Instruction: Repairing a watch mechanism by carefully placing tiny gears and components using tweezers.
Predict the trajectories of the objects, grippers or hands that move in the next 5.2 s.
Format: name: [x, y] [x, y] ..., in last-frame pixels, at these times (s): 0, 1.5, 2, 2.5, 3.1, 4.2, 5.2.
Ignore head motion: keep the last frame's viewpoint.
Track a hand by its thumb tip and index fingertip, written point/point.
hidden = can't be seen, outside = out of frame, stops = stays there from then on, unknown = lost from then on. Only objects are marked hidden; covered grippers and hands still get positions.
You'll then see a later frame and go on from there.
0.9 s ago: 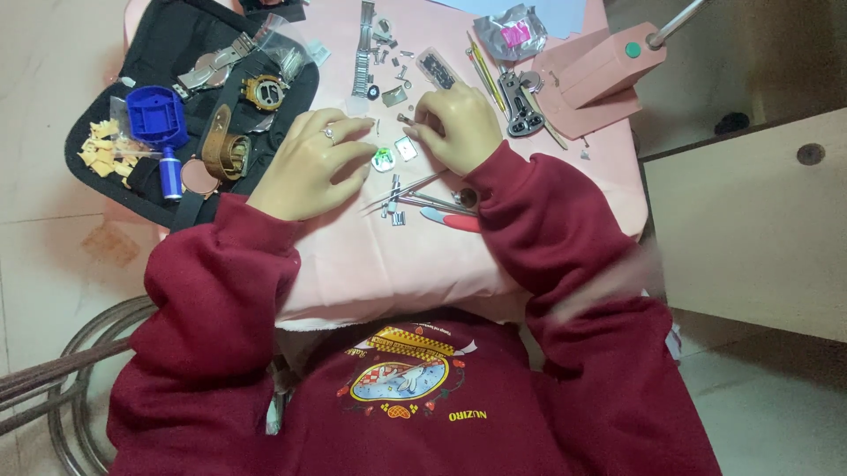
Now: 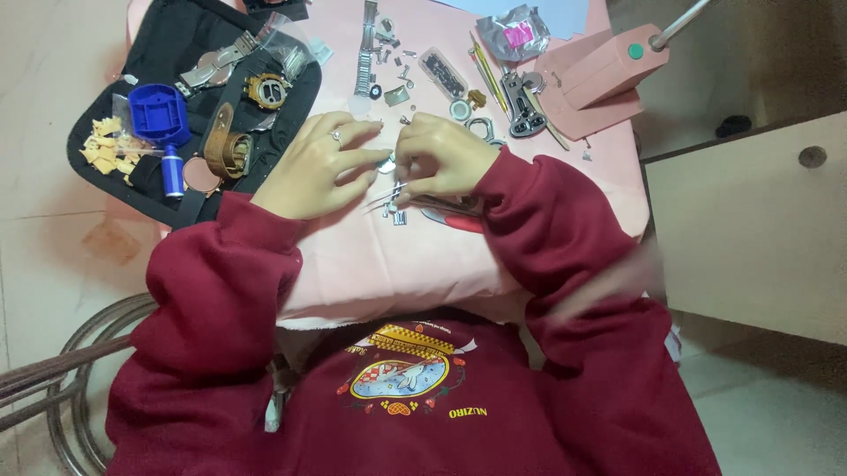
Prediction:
metal tweezers: [402, 192] [433, 110] [428, 137] [429, 138] [430, 137] [427, 135] [427, 145]
right hand: [394, 202]/[405, 176] [417, 116]/[423, 104] [418, 140]/[435, 133] [418, 144]/[434, 140] [422, 145]/[432, 140] [421, 141]/[429, 133] [418, 148]/[423, 144]

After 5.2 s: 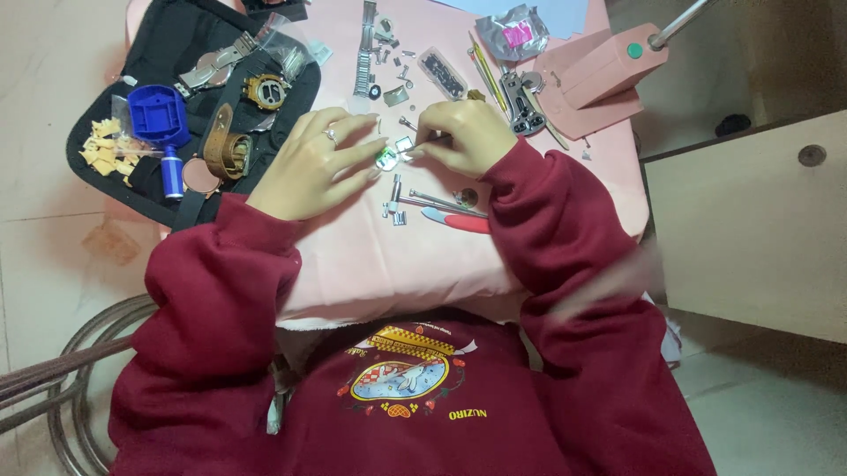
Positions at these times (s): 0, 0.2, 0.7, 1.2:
right hand: [417, 148]/[422, 144] [412, 158]/[418, 152] stops

